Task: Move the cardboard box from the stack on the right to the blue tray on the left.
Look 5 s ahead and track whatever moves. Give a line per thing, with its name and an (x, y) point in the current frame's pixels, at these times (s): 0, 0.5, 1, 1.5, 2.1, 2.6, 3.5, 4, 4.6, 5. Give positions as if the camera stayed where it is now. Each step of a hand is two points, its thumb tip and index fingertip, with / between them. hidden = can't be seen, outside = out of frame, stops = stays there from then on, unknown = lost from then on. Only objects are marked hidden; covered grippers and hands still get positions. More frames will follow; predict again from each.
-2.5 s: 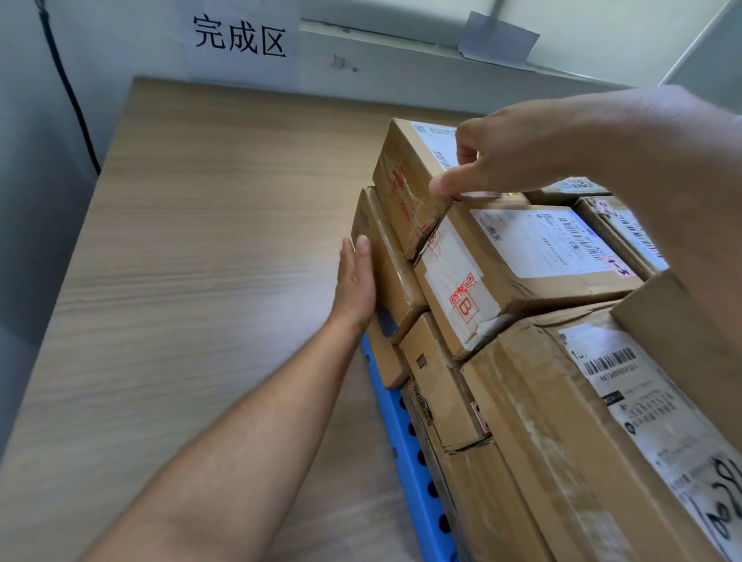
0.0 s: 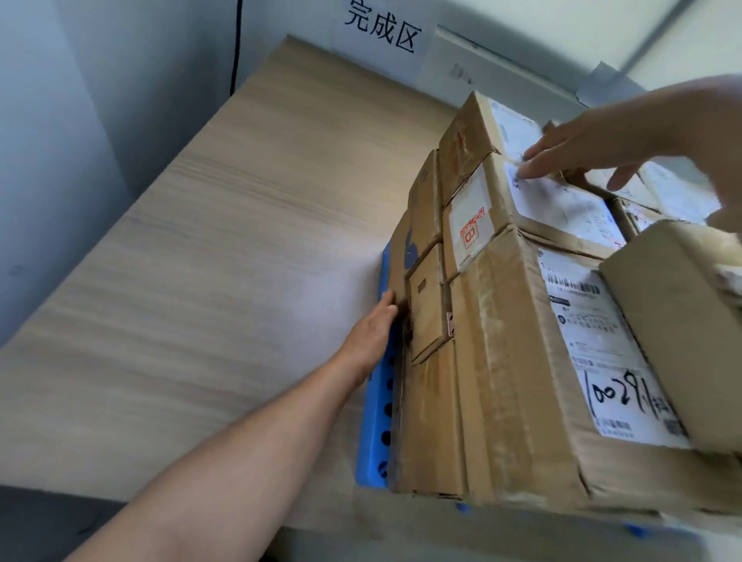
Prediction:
left hand: (393, 305)/(392, 290) (399, 324)/(396, 293) (376, 334)/(372, 296) (385, 457)/(371, 391) (392, 540)/(363, 452) (410, 532)/(389, 460) (418, 489)/(407, 466) (477, 548)/(424, 503) (580, 520)/(560, 506) outside/(601, 527)

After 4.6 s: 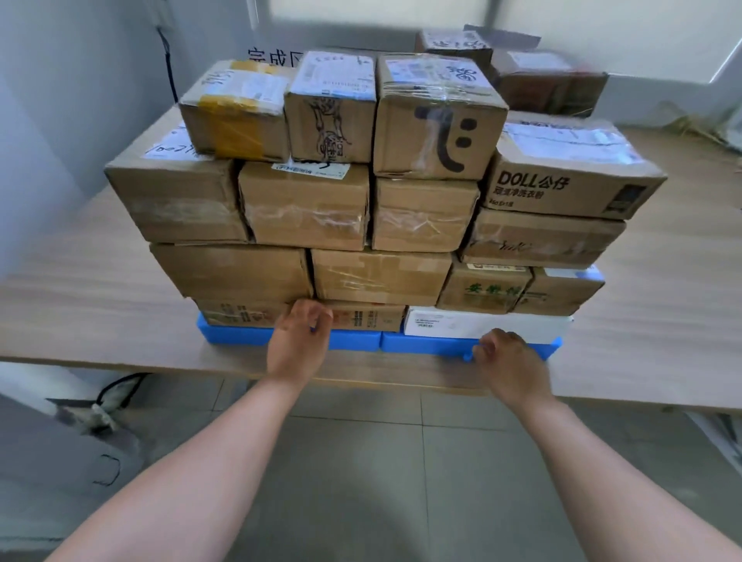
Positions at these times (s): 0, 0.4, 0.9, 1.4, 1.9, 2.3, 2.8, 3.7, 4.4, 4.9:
left hand: (325, 309)/(323, 310) (383, 342)/(373, 327) (433, 345)/(402, 309) (425, 345)/(399, 308) (317, 273)/(300, 252) (256, 200)/(252, 194) (204, 186)/(113, 126) (271, 295)/(270, 284) (356, 306)/(356, 295) (427, 320)/(422, 301)
right hand: (481, 343)/(484, 350) (538, 352)/(552, 364) (546, 335)/(542, 310) (551, 341)/(548, 315) (429, 300)/(424, 278) (337, 220)/(336, 194) (445, 158)/(503, 69) (367, 305)/(365, 279) (429, 315)/(428, 308) (492, 320)/(488, 318)

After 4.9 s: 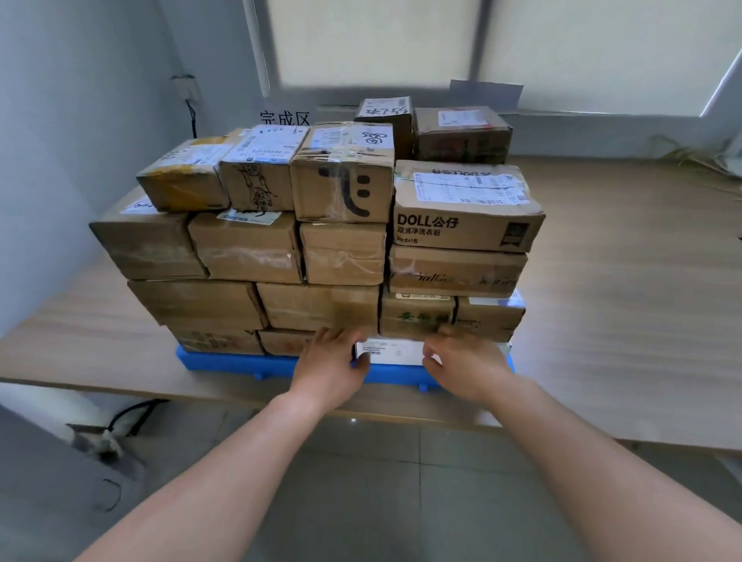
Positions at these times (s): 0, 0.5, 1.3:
left hand: (364, 349)/(364, 332) (428, 331)/(422, 317) (392, 248)/(367, 180)
right hand: (424, 349)/(426, 348) (506, 328)/(511, 336) (535, 184)/(545, 169)

